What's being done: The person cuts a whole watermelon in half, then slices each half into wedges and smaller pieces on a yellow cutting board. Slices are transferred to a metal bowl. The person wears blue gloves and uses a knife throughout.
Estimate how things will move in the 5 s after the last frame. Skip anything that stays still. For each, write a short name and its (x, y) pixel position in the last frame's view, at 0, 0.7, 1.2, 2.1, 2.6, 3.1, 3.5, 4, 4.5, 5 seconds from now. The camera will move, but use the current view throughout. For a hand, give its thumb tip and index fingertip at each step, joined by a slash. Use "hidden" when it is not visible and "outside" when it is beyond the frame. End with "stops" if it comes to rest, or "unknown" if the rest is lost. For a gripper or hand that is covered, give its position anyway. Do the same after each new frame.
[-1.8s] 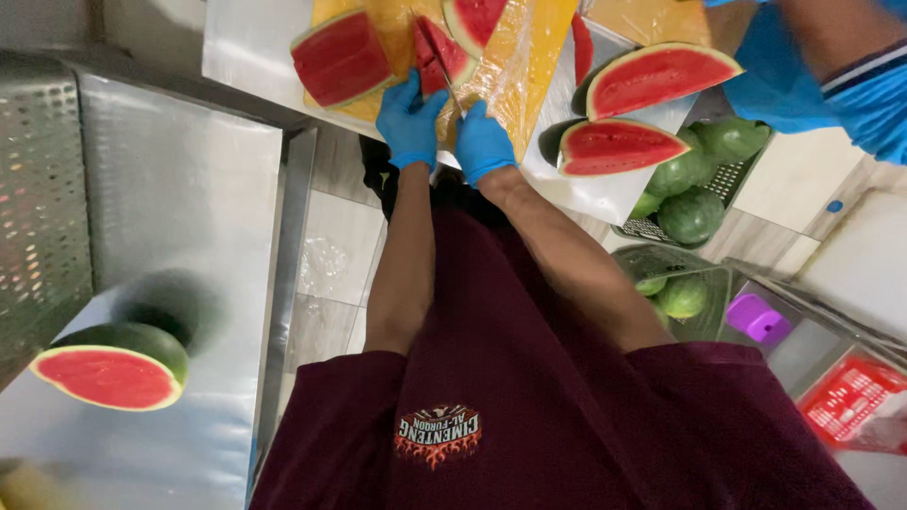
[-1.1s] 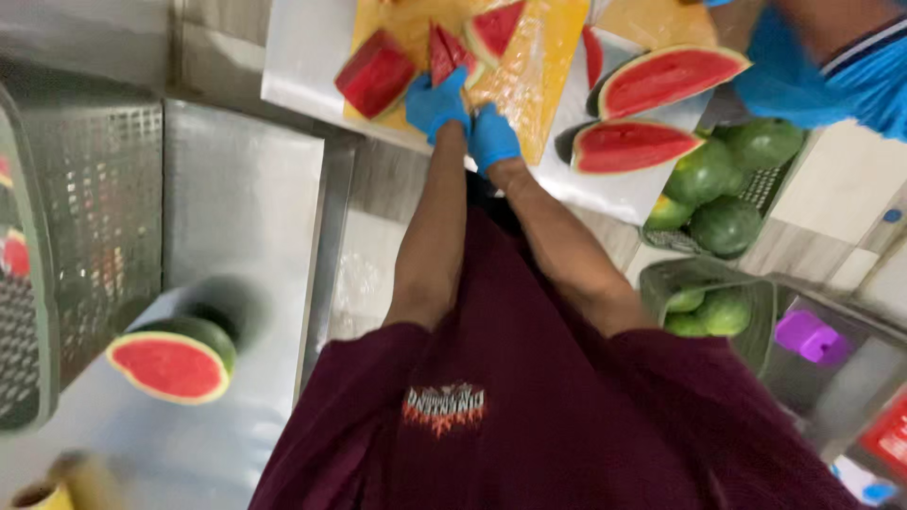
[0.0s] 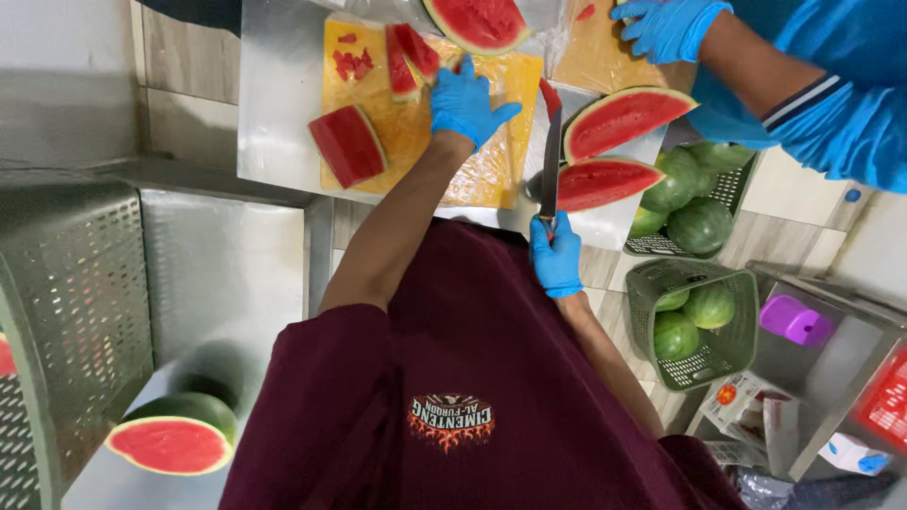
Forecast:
red-handled knife: (550, 177) (475, 152) (474, 158) (469, 156) (467, 149) (476, 132) (522, 136) (455, 171) (489, 202) (459, 151)
large watermelon block: (347, 144) (347, 144) (347, 144) (347, 144) (347, 144) (347, 144) (347, 144) (351, 142) (344, 128) (413, 160)
triangular watermelon wedge: (456, 64) (457, 135) (464, 144) (464, 138) (463, 129) (493, 88) stops
narrow watermelon slice: hidden hidden hidden hidden hidden (450, 123) (470, 103) stops
left hand: (519, 111)/(483, 76) (460, 129)/(438, 108) (452, 119)/(442, 115) (457, 143)/(437, 128) (460, 139)/(440, 125) (462, 138)/(442, 117) (449, 164)/(441, 141) (401, 151)/(321, 157) (376, 156)/(301, 116) (427, 191)/(388, 134)
right hand: (536, 224)/(538, 222) (472, 171)/(478, 160) (469, 170)/(479, 160) (466, 173)/(478, 168) (464, 168)/(485, 161) (475, 156)/(482, 171) (520, 177)/(536, 176) (468, 218)/(473, 206) (505, 246)/(516, 234) (477, 198)/(488, 191)

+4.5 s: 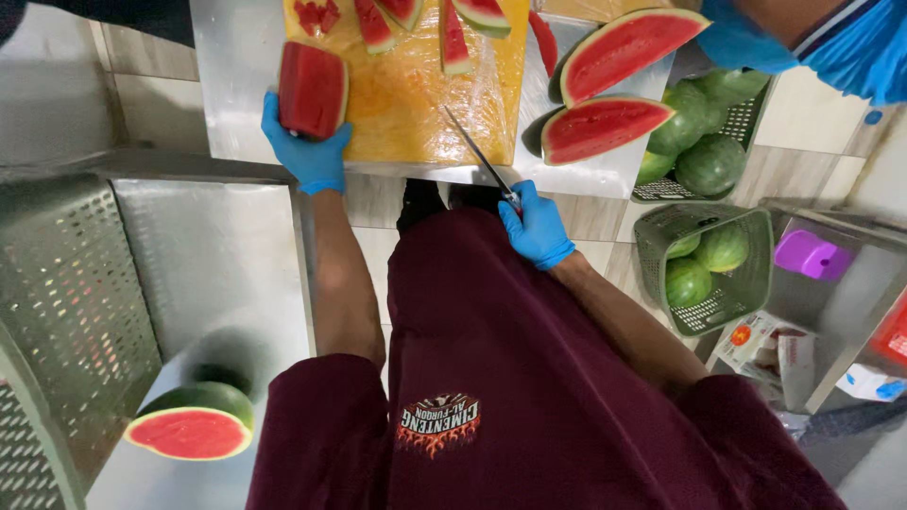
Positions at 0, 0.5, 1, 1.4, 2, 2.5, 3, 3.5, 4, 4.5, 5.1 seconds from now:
red-handled knife: (482, 159) (443, 103) (441, 138) (440, 136) (430, 122) (441, 95) (430, 128) (431, 136) (418, 120) (439, 96) (424, 136)
large watermelon block: (313, 89) (395, 117) (396, 125) (398, 126) (403, 129) (395, 120) (391, 122) (390, 124) (396, 129) (384, 128) (384, 124)
left hand: (354, 118)/(265, 80) (413, 152)/(362, 91) (408, 160)/(361, 105) (408, 161)/(363, 109) (412, 166)/(363, 119) (412, 152)/(358, 96) (405, 151)/(357, 94) (405, 152)/(358, 98) (406, 155)/(359, 107) (402, 150)/(349, 100) (403, 148)/(351, 96)
right hand: (502, 205)/(513, 191) (467, 155)/(479, 146) (463, 182)/(474, 172) (463, 179)/(476, 170) (438, 145)/(453, 138) (460, 127)/(476, 120) (458, 179)/(469, 170) (454, 181)/(468, 175) (431, 152)/(446, 147) (454, 126)/(468, 114) (453, 185)/(465, 178)

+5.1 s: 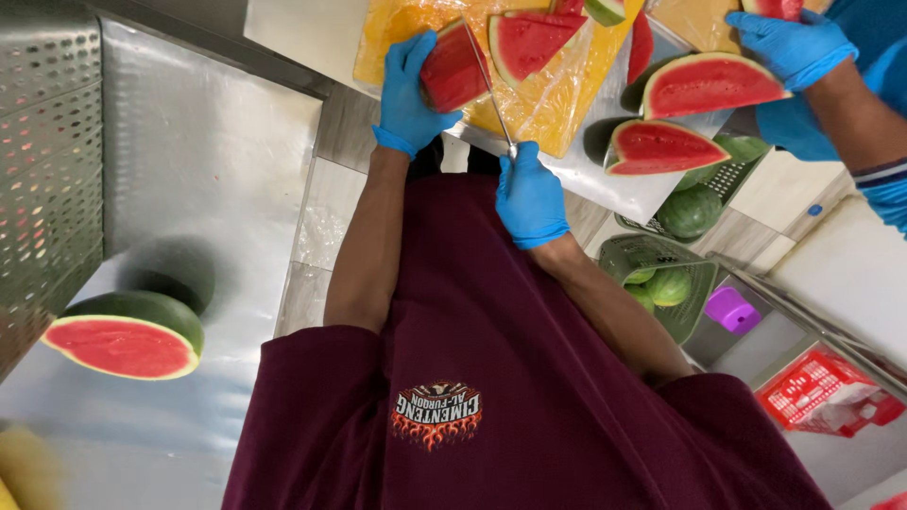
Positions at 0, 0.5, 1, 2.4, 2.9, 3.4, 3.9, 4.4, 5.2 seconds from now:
red-handled knife: (493, 96) (490, 100) (489, 99) (483, 103) (478, 97) (470, 89) (478, 63) (476, 101) (473, 98)
left hand: (463, 101)/(437, 22) (465, 103)/(435, 24) (463, 107)/(435, 30) (461, 104)/(427, 28) (461, 106)/(426, 29) (458, 112)/(424, 40) (457, 104)/(421, 33) (458, 101)/(420, 22) (461, 101)/(421, 24)
right hand: (505, 158)/(520, 155) (501, 165)/(517, 161) (500, 161)/(514, 157) (495, 159)/(512, 155) (492, 154)/(508, 150) (477, 125)/(494, 123) (485, 102)/(498, 82) (489, 161)/(506, 156) (488, 161)/(505, 159)

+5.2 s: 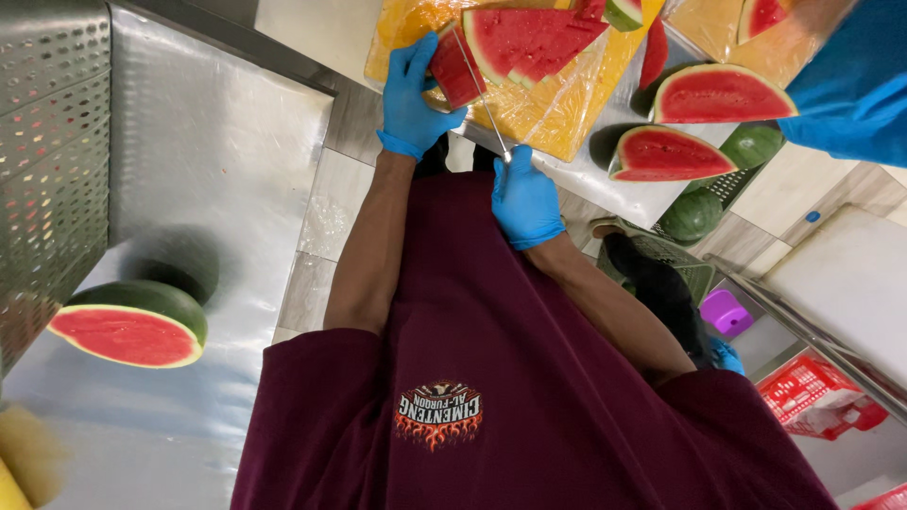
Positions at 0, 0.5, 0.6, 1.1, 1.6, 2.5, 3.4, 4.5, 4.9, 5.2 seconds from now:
red-handled knife: (485, 99) (478, 94) (477, 97) (473, 72) (470, 97) (468, 94) (457, 75) (463, 80) stops
large watermelon block: (456, 67) (457, 72) (457, 74) (435, 64) (442, 68) (446, 67) (443, 74) (434, 54) stops
left hand: (472, 101)/(436, 23) (468, 106)/(432, 35) (468, 108)/(433, 39) (458, 94)/(423, 20) (461, 96)/(423, 25) (463, 103)/(422, 27) (459, 106)/(424, 36) (458, 84)/outside stops
right hand: (497, 163)/(514, 161) (483, 138)/(500, 138) (484, 134)/(501, 131) (474, 107)/(488, 91) (485, 161)/(502, 155) (478, 143)/(494, 137) (461, 113)/(478, 109) (472, 140)/(488, 131) (467, 142)/(481, 138) (467, 139)/(480, 135)

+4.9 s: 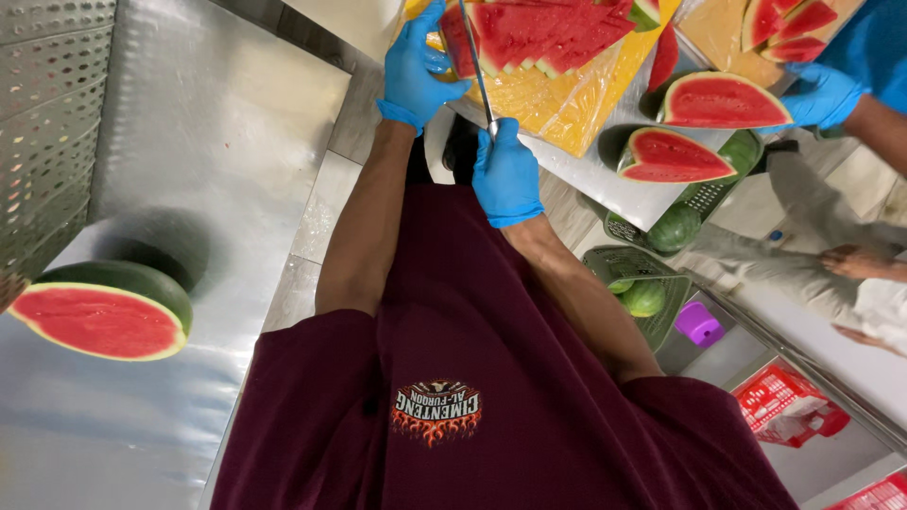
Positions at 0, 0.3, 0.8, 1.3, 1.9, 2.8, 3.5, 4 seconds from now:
red-handled knife: (479, 74) (480, 72) (470, 69) (467, 76) (459, 71) hidden (653, 58) (653, 58)
large watermelon block: (459, 41) (460, 40) (456, 44) (459, 45) (453, 47) (512, 37) (504, 37) (483, 41)
left hand: (480, 77)/outside (480, 78)/outside (479, 82)/outside (471, 85)/outside (466, 80)/outside (464, 75)/outside outside outside/(422, 5)
right hand: (482, 133)/(495, 130) (482, 130)/(496, 127) (473, 120)/(491, 114) (463, 106)/(482, 106) (453, 98)/(472, 99) (551, 132)/(563, 127) (561, 58)/(592, 19) (581, 21)/outside

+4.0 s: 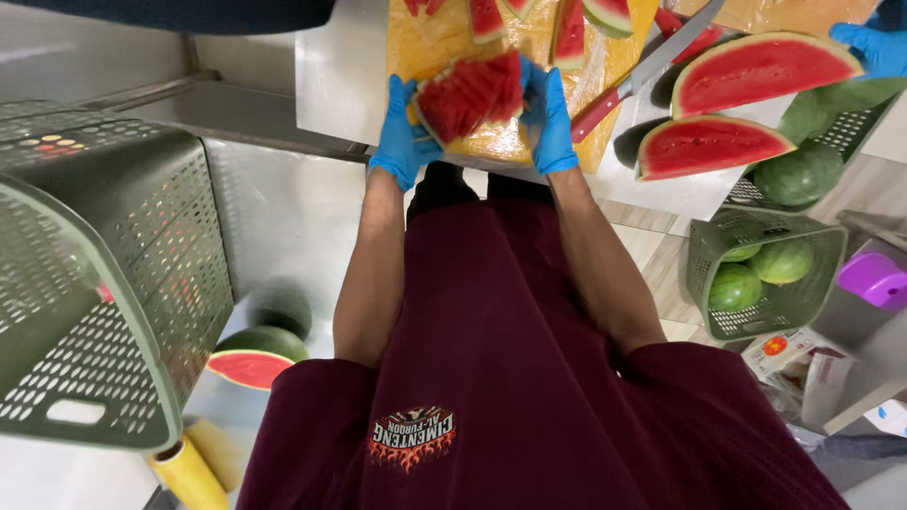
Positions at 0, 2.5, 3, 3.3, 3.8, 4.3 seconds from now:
large watermelon block: (469, 96) outside hidden hidden hidden hidden
split watermelon wedge: (495, 16) (495, 16) (495, 16) (495, 16) (511, 22) (525, 3)
triangular watermelon wedge: (608, 16) (608, 16) (608, 16) (608, 16) (608, 16) outside
narrow watermelon slice: (570, 35) (570, 35) (570, 35) (563, 18) (558, 56) (569, 5)
left hand: (394, 70)/(418, 74) outside (437, 64)/(410, 21) unknown

